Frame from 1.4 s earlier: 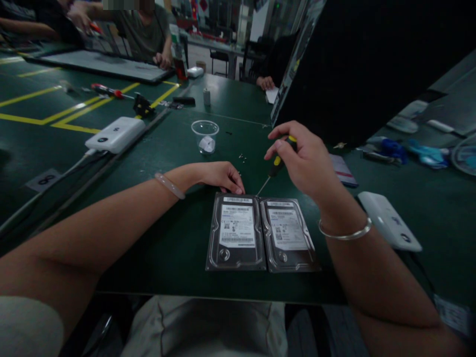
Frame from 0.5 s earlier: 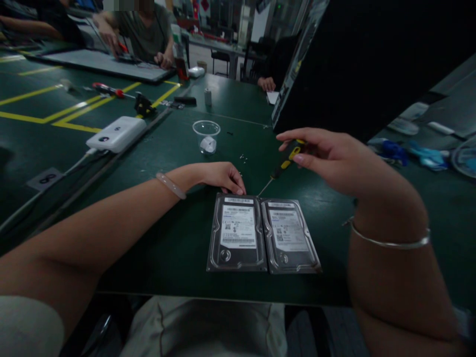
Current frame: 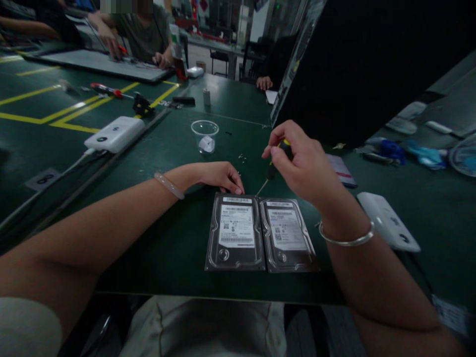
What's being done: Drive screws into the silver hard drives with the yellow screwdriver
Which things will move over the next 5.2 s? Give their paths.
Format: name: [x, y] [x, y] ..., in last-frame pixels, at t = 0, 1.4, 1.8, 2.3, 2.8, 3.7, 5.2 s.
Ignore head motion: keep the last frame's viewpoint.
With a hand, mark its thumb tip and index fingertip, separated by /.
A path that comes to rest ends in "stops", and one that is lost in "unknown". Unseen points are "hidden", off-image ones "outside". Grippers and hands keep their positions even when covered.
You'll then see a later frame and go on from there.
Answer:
right hand: [273, 151]/[266, 149] [282, 151]/[281, 151] [292, 155]/[281, 150] [277, 148]/[267, 139] [269, 143]/[277, 153] [276, 152]/[266, 151] [274, 150]/[264, 146]

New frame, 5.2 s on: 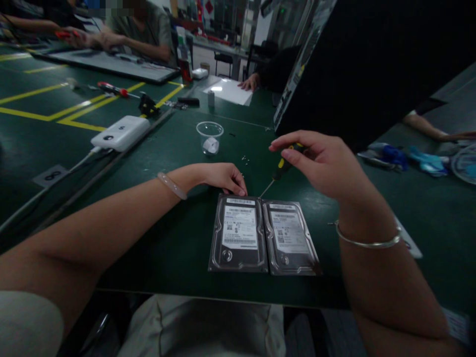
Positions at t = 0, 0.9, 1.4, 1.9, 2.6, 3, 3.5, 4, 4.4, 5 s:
right hand: [280, 153]/[269, 149] [291, 160]/[276, 147] [276, 156]/[274, 157] [276, 162]/[267, 148] [268, 156]/[269, 143] [294, 158]/[280, 139] [282, 150]/[268, 140] [276, 155]/[273, 130] [280, 153]/[274, 144] [295, 157]/[269, 143]

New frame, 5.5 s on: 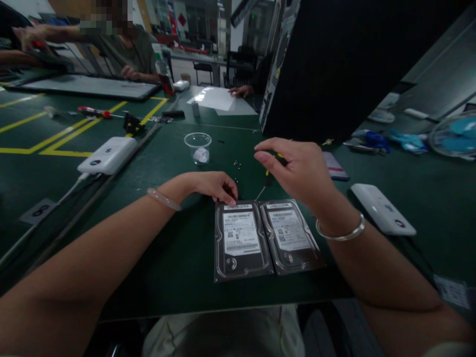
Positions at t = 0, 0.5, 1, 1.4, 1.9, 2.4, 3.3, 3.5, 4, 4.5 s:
yellow and black screwdriver: [269, 176] [268, 171] [269, 168] [269, 171] [269, 171] [267, 170] [263, 167] [264, 169] [269, 169] [268, 171]
right hand: [256, 152]/[252, 152] [257, 152]/[260, 156] [266, 153]/[259, 127] [275, 161]/[256, 143] [264, 159]/[259, 152] [276, 160]/[257, 145] [266, 153]/[254, 141] [262, 152]/[254, 144] [286, 155]/[262, 139] [265, 158]/[270, 159]

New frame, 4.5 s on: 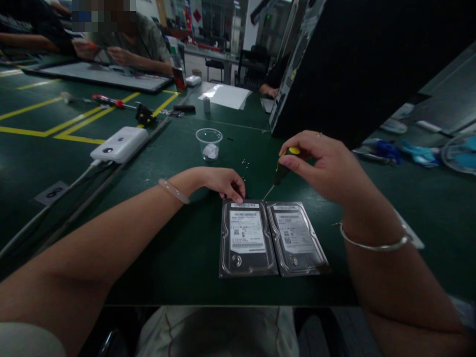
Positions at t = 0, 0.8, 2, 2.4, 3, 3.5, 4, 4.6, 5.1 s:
yellow and black screwdriver: [280, 173] [288, 173] [288, 180] [286, 173] [289, 171] [290, 174] stops
left hand: [241, 207]/[241, 202] [240, 206]/[240, 202] [258, 199]/[263, 203] stops
right hand: [279, 159]/[283, 161] [296, 162]/[292, 158] [275, 169]/[312, 169] [287, 163]/[288, 160] [296, 166]/[284, 156] [282, 155]/[306, 166] [284, 168]/[297, 169] [285, 160]/[279, 155] [288, 163]/[285, 160]

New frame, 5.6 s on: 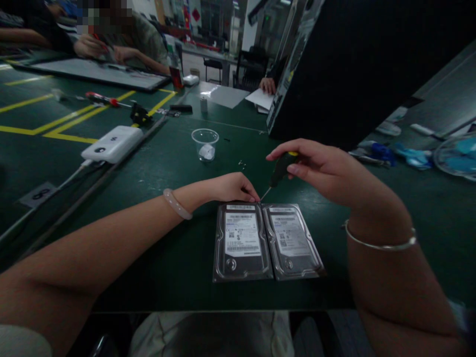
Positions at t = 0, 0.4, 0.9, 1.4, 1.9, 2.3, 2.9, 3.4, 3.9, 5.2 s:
right hand: [287, 170]/[269, 160] [284, 170]/[268, 163] [282, 169]/[267, 163] [275, 159]/[277, 154] [291, 165]/[277, 158] [270, 155]/[275, 165] [281, 162]/[274, 162] [278, 156]/[274, 157] [284, 167]/[266, 162] [284, 156]/[273, 141]

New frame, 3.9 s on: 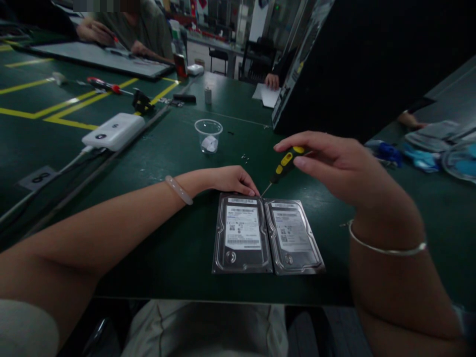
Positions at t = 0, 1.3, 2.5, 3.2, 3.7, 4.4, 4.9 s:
right hand: [290, 159]/[272, 153] [291, 148]/[280, 132] [282, 153]/[276, 138] [296, 152]/[272, 133] [273, 154]/[270, 144] [289, 163]/[268, 151] [284, 147]/[284, 157]

